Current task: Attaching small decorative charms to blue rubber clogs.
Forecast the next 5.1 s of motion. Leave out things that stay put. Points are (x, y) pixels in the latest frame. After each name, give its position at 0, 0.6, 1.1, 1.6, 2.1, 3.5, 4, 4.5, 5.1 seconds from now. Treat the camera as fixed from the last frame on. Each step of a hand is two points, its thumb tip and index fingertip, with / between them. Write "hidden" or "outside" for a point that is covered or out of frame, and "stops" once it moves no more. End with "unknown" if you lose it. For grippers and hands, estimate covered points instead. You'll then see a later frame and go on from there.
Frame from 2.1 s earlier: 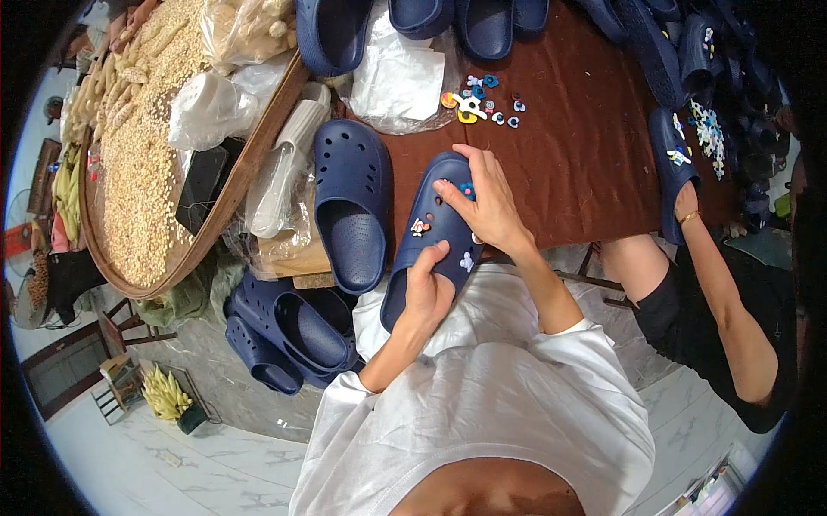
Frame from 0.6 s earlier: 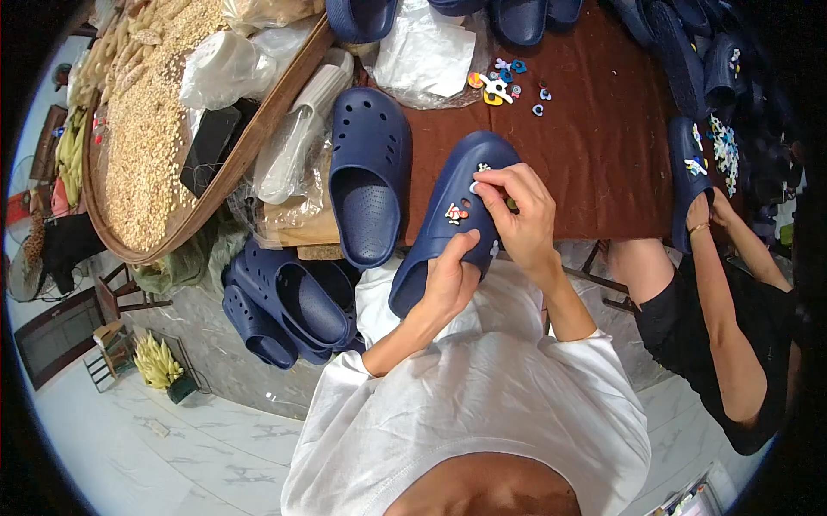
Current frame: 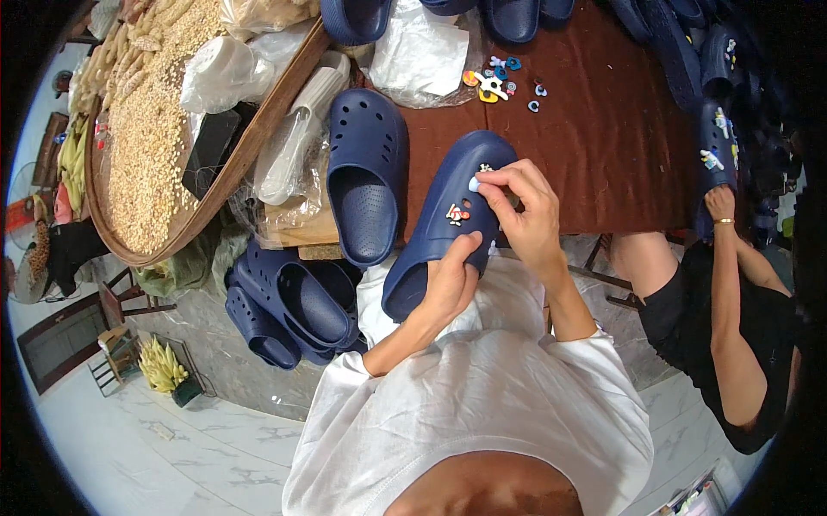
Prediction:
pale blue heart charm: (474, 184) (480, 181) (457, 167) (446, 159) stops
pale blue heart charm: (534, 104) (534, 104) (534, 104) (522, 118) (507, 134) (463, 197) (461, 191) (436, 178) (436, 178)
left hand: (473, 235)/(470, 211) (479, 236)/(477, 210) (449, 208)/(457, 188) (422, 200)/(448, 184) (426, 203)/(448, 189) (451, 221)/(461, 205) (448, 215)/(461, 201) (416, 198)/(443, 183) (473, 228)/(464, 202)
right hand: (485, 186)/(486, 178) (485, 185)/(504, 161) (461, 175)/(462, 161) (516, 120)/(522, 108) (508, 141)/(512, 132) (470, 198)/(485, 173) (471, 191)/(485, 174) (509, 187)/(511, 178) (533, 106)/(534, 100)

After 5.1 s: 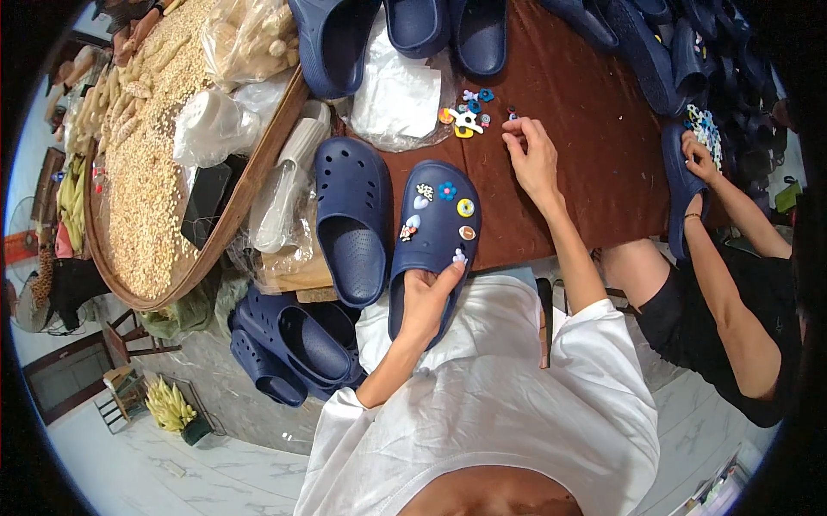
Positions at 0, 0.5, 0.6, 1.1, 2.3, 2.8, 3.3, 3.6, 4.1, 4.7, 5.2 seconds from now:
navy clog with flower and football charms: (433, 245) (433, 245) (435, 245) (432, 245) (433, 247) (432, 247) (433, 247) (433, 247) (433, 240) (443, 188) (559, 82)
small dark pink charm: (509, 110) hidden hidden hidden hidden (468, 245) (468, 245) (468, 244) (469, 240) (469, 240) hidden
left hand: (458, 262)/(448, 237) (462, 265)/(451, 246) (463, 263)/(451, 243) (464, 253)/(449, 243) (467, 261)/(464, 261) (467, 256)/(461, 248) (466, 260)/(461, 256) (469, 259)/(465, 253) (465, 253)/(461, 240) (460, 221)/(461, 202) (385, 266)/(388, 247)
right hand: (508, 135)/(508, 128) (505, 112)/(512, 106) (502, 111)/(510, 104) (482, 209)/(477, 201) (466, 246)/(475, 243) (473, 246)/(474, 240) (467, 247)/(476, 245) (471, 246)/(472, 239) (479, 255)/(483, 235) (459, 296)/(475, 261) (571, 137)/(570, 128)

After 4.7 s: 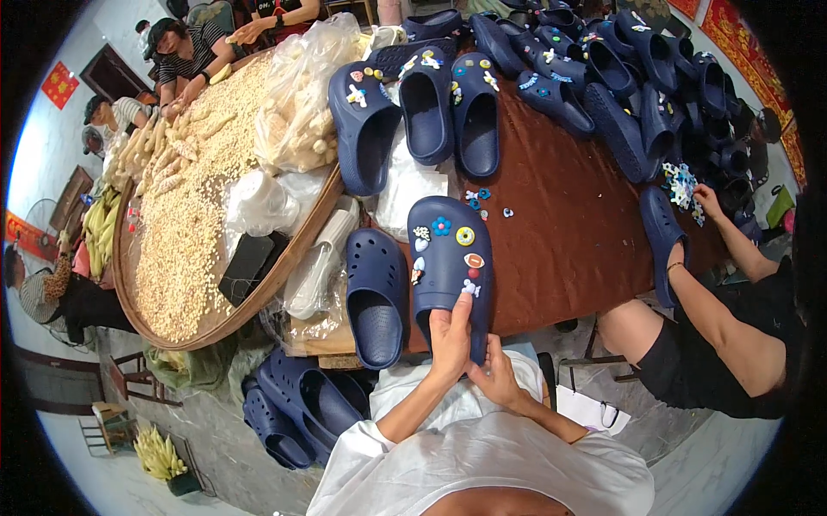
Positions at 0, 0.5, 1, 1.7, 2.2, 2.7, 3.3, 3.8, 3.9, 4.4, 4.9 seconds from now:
navy clog with flower and football charms: (450, 271) (543, 175) (527, 146) stops
plain navy clog: (376, 297) (376, 297) (376, 297) (373, 289) (371, 290) (381, 295) (387, 316) (385, 305) stops
navy clog with white cartoon charms: (426, 106) (426, 106) (426, 106) (426, 107) (435, 115) (448, 129) (437, 218) (453, 303) stops
white and blue cartoon charm: hidden hidden (417, 75) (417, 75) (417, 75) (417, 75) (417, 75) (417, 75) (417, 75) (463, 262) (479, 263)
left hand: (464, 295)/(465, 281) (402, 333)/(405, 317) (396, 328)/(383, 305) (392, 290)/(387, 277) (392, 290)/(387, 277) (396, 296)/(392, 280) (387, 321)/(382, 303) (398, 303)/(389, 288) (400, 308)/(393, 291) (449, 326)/(438, 297) (464, 301)/(451, 275)
right hand: (464, 365)/(479, 335) (555, 221)/(556, 213) (539, 170)/(547, 165) (435, 140)/(458, 125) (463, 151)/(469, 141) (478, 165)/(484, 152) (479, 268)/(485, 242) (482, 365)/(490, 339) (485, 360)/(492, 338) (458, 264)/(482, 252) (487, 262)/(491, 258)

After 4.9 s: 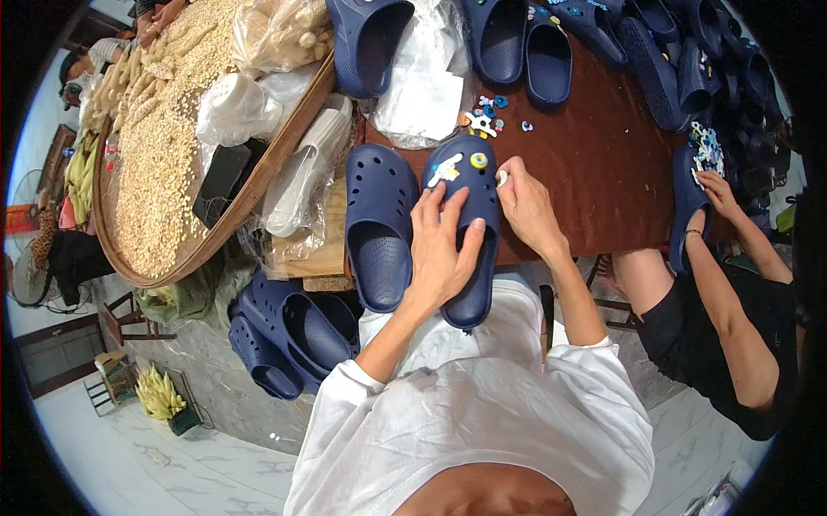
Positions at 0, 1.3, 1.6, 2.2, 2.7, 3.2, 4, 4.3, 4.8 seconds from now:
white and blue cartoon charm: (501, 178) hidden hidden (517, 162) stops
white and yellow cartoon charm: (445, 169) (455, 158) (453, 158) (446, 171) (455, 157) (474, 151) (500, 145) stops
left hand: (473, 221)/(459, 189) (452, 166)/(443, 163) (449, 165)/(440, 165) (465, 230)/(455, 210) (452, 232)/(453, 209) (451, 243)/(449, 221) (445, 242)/(450, 223) (440, 239)/(444, 222) (430, 232)/(446, 208)
right hand: (501, 178)/(506, 175) (495, 149)/(496, 142) (467, 164)/(461, 151) (438, 186)/(437, 164) (443, 166)/(451, 154) (489, 145)/(491, 135) (443, 203)/(442, 195) (477, 152)/(479, 148) (473, 214)/(479, 203)

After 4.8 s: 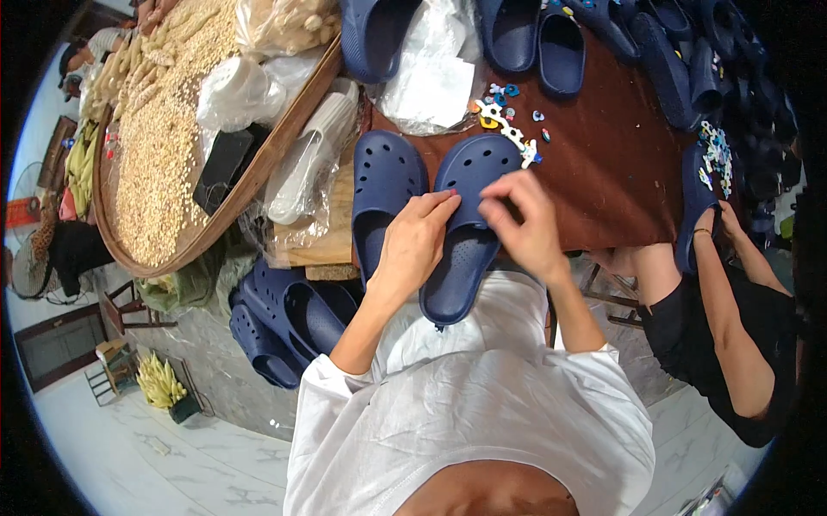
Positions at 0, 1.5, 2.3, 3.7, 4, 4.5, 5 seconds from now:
navy clog with white cartoon charms: (469, 226) (474, 231) (481, 233) (487, 238) stops
left hand: (439, 221)/(456, 197) (474, 263)/(450, 237) (460, 187)/(448, 178) (464, 270)/(449, 221) (459, 265)/(469, 224) (462, 265)/(481, 228) (458, 264)/(474, 227)
right hand: (484, 204)/(490, 193) (482, 239)/(488, 223) (487, 233)/(492, 220) (474, 221)/(500, 210) (469, 207)/(504, 201) (489, 202)/(505, 195) (486, 200)/(496, 193)

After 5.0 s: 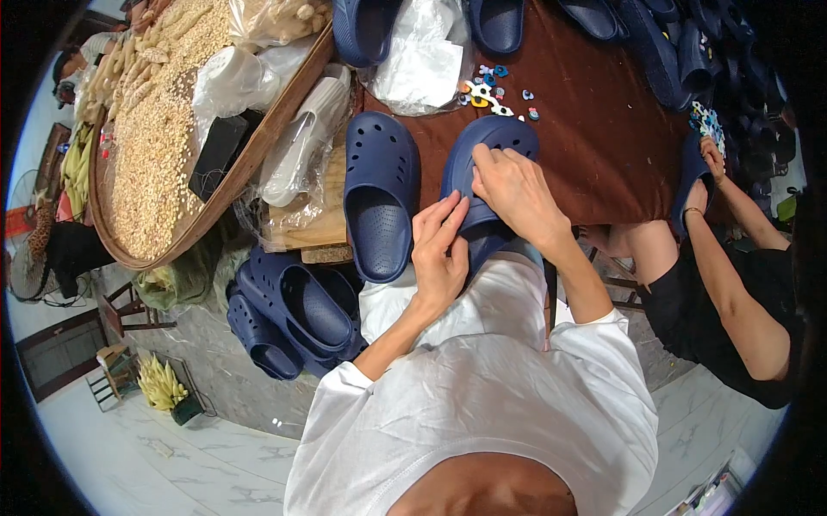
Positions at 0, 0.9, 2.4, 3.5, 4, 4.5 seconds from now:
plain navy clog: (380, 196) (380, 196) (380, 196) (375, 189) (365, 188) (363, 180)
navy clog with white cartoon charms: (481, 206) (478, 205) outside outside stops
navy clog with lettering charm: (366, 28) (366, 28) (366, 28) outside (358, 12) (456, 172)
left hand: (451, 239)/(464, 201) (451, 235)/(454, 195) (390, 213)/(385, 205) (398, 195)/(380, 178) (383, 185)/(368, 170) (380, 181)/(366, 168)
right hand: (476, 173)/(485, 166) (519, 86)/(515, 80) (478, 29)/(491, 15) (356, 69)/(364, 49) (421, 101)/(428, 86) (470, 279)/(475, 270)

